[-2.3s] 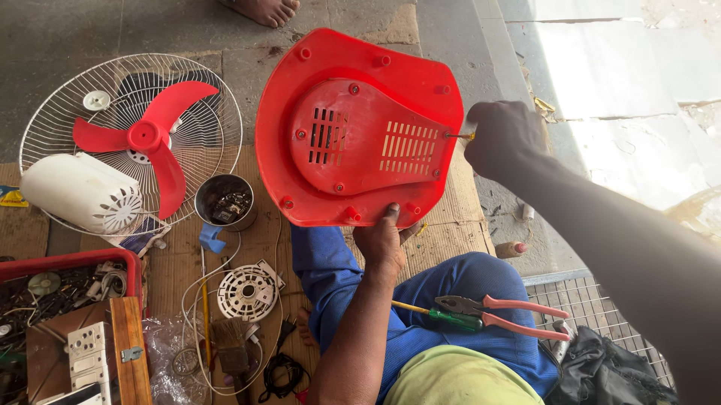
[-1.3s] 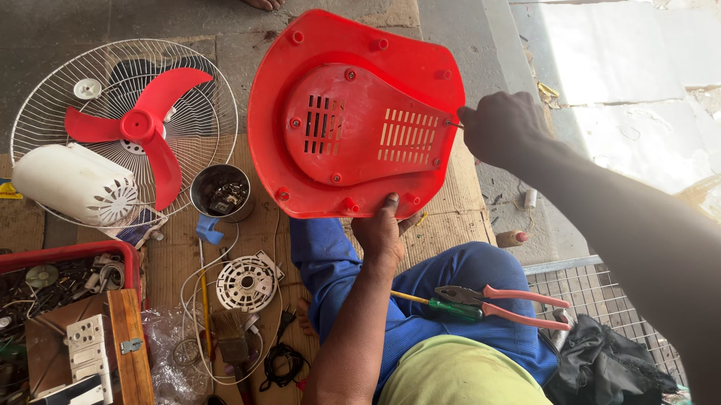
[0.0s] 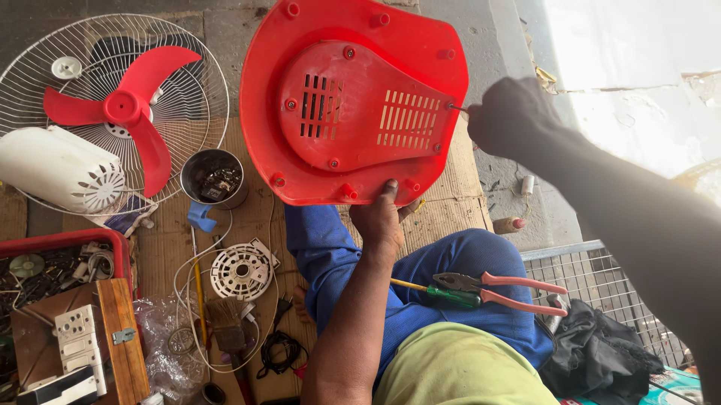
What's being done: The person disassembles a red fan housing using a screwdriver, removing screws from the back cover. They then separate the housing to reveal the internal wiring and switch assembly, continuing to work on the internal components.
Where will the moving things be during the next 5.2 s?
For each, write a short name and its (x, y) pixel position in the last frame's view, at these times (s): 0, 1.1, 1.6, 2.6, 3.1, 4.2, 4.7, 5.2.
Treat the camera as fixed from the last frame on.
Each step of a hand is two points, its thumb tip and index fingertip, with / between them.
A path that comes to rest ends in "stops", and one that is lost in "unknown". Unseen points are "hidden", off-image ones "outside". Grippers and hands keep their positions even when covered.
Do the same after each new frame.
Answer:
red plastic fan base housing: (355, 101) (352, 103) (351, 103) (352, 103) (347, 102) (344, 108) (351, 100) (392, 84)
small yellow screwdriver: (466, 110) (464, 107) (457, 96) (431, 202) (464, 194) (480, 164) (463, 154) (491, 146)
left hand: (393, 181)/(378, 172) (390, 180)/(378, 175) (392, 181)/(379, 174) (399, 177)/(382, 168) (395, 176)/(378, 168) (390, 180)/(375, 171) (392, 179)/(381, 171) (413, 167)/(407, 159)
right hand: (473, 116)/(495, 136) (469, 101)/(490, 118) (449, 120)/(456, 99) (430, 203)/(433, 203) (464, 195)/(461, 185) (467, 163)/(460, 155) (468, 155)/(476, 180) (493, 167)/(496, 165)

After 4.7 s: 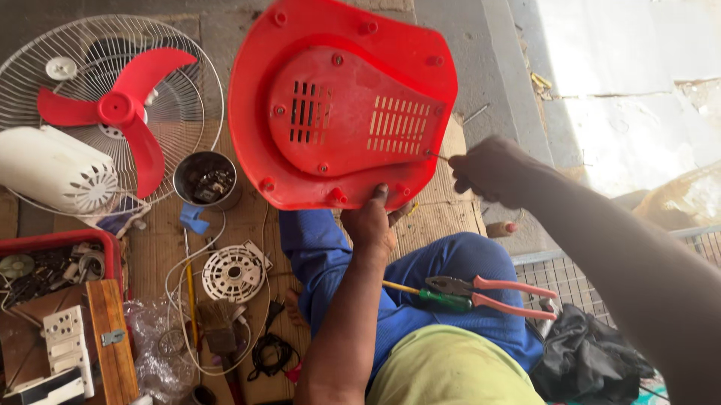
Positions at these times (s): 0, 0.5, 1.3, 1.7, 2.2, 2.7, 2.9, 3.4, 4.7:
red plastic fan base housing: (342, 106) (383, 91) (397, 85) (423, 77) (377, 107) (376, 106) (375, 101) (381, 107) (377, 114)
small yellow screwdriver: (453, 162) (480, 154) (492, 145) (509, 146) (479, 162) (483, 174) (483, 154) (483, 165) (485, 160)
left hand: (383, 185)/(371, 177) (404, 173)/(398, 165) (427, 154)/(423, 156) (448, 172)/(433, 164) (410, 185)/(398, 175) stops
right hand: (457, 163)/(465, 187) (482, 175)/(486, 173) (440, 170)/(446, 169) (469, 169)/(473, 171) (484, 169)/(499, 182) (478, 191)/(494, 186) (498, 165)/(500, 169) (489, 174)/(498, 179) (494, 165)/(495, 155)

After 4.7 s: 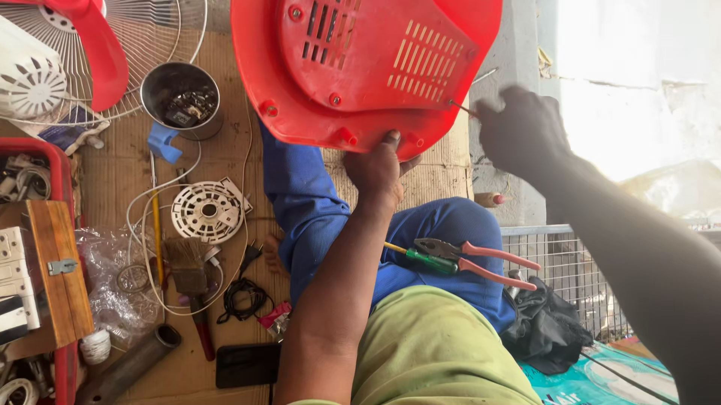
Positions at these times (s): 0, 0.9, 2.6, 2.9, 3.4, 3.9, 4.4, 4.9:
red plastic fan base housing: (366, 45) (368, 46) (366, 36) (371, 38) (381, 21) (397, 41) (392, 30) (389, 30)
small yellow screwdriver: (477, 115) (480, 112) hidden (425, 175) (492, 98) (511, 74) (444, 123) (433, 128)
left hand: (394, 131)/(383, 121) (397, 130)/(385, 122) (368, 117)/(340, 91) (380, 116)/(356, 94) (307, 103)/(290, 83) (357, 119)/(346, 110) (352, 114)/(339, 104) (352, 117)/(334, 103)
right hand: (486, 121)/(488, 110) (491, 138)/(502, 124) (432, 146)/(431, 147) (418, 151)/(415, 152) (479, 88)/(473, 79) (502, 53)/(503, 45) (444, 133)/(442, 114) (428, 132)/(423, 117)

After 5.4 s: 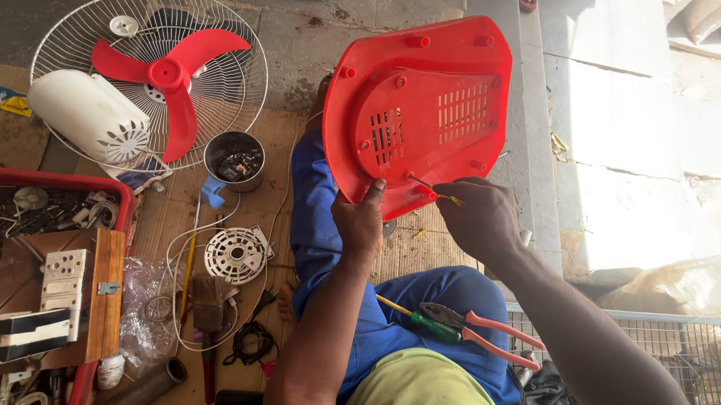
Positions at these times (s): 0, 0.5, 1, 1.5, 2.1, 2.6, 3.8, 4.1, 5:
small yellow screwdriver: (447, 196) (422, 194) (424, 196) (429, 182) (436, 180) (425, 181) (422, 170) (433, 181) (438, 179)
right hand: (441, 201)/(437, 189) (422, 214)/(416, 200) (427, 189)/(425, 206) (429, 192)/(434, 187) (436, 185)/(445, 185) (434, 183)/(446, 194) (422, 181)/(432, 172) (433, 176)/(431, 175) (447, 184)/(442, 176)

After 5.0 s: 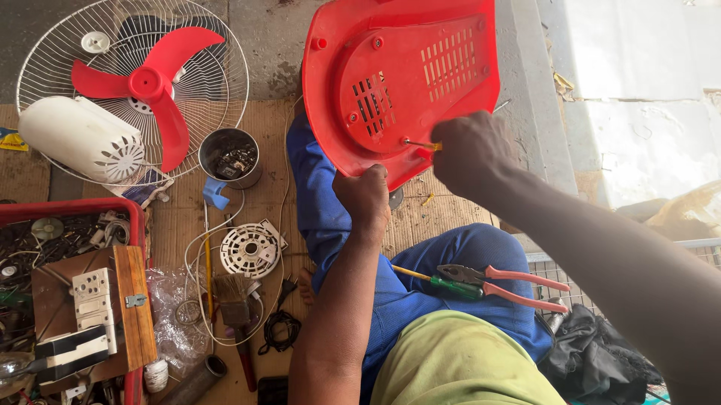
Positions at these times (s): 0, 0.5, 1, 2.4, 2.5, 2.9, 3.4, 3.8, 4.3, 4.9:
red plastic fan base housing: (402, 81) (403, 83) (408, 79) (418, 66) (415, 69) (416, 71) (411, 70) (412, 63) (413, 65) (408, 61)
small yellow screwdriver: (434, 146) (426, 146) (429, 130) (454, 189) (521, 154) (432, 129) (404, 125) (388, 121) (393, 118) (377, 111)
left hand: (381, 166)/(367, 149) (382, 167)/(368, 150) (385, 166)/(367, 146) (377, 106)/(351, 86) (372, 110)/(345, 88) (374, 123)/(354, 107) (370, 121)/(350, 110) (373, 117)/(353, 106) (377, 116)/(353, 105) (371, 116)/(346, 102)
right hand: (444, 150)/(437, 143) (439, 150)/(444, 145) (413, 133)/(419, 156) (457, 192)/(453, 187) (517, 150)/(510, 138) (434, 139)/(432, 126) (400, 129)/(402, 118) (409, 134)/(392, 126) (409, 119)/(417, 148) (375, 118)/(384, 110)

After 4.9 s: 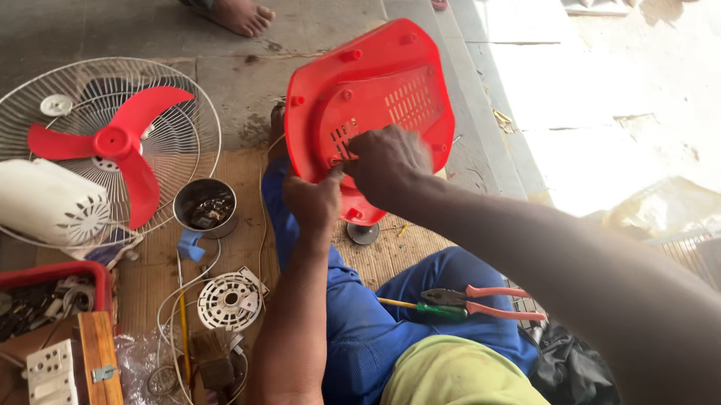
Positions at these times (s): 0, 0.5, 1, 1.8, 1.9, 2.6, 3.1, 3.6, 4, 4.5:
small yellow screwdriver: (349, 161) (346, 159) (350, 165) (347, 164) (349, 165) (354, 168) (354, 165) (359, 166) (365, 161) (394, 124)
right hand: (348, 168)/(355, 159) (371, 162)/(363, 163) (366, 173)/(381, 174) (363, 157)/(352, 156) (336, 169)/(347, 140) (364, 164)/(392, 200) (368, 158)/(392, 179) (368, 166)/(392, 183) (372, 165)/(368, 161) (392, 132)/(391, 118)

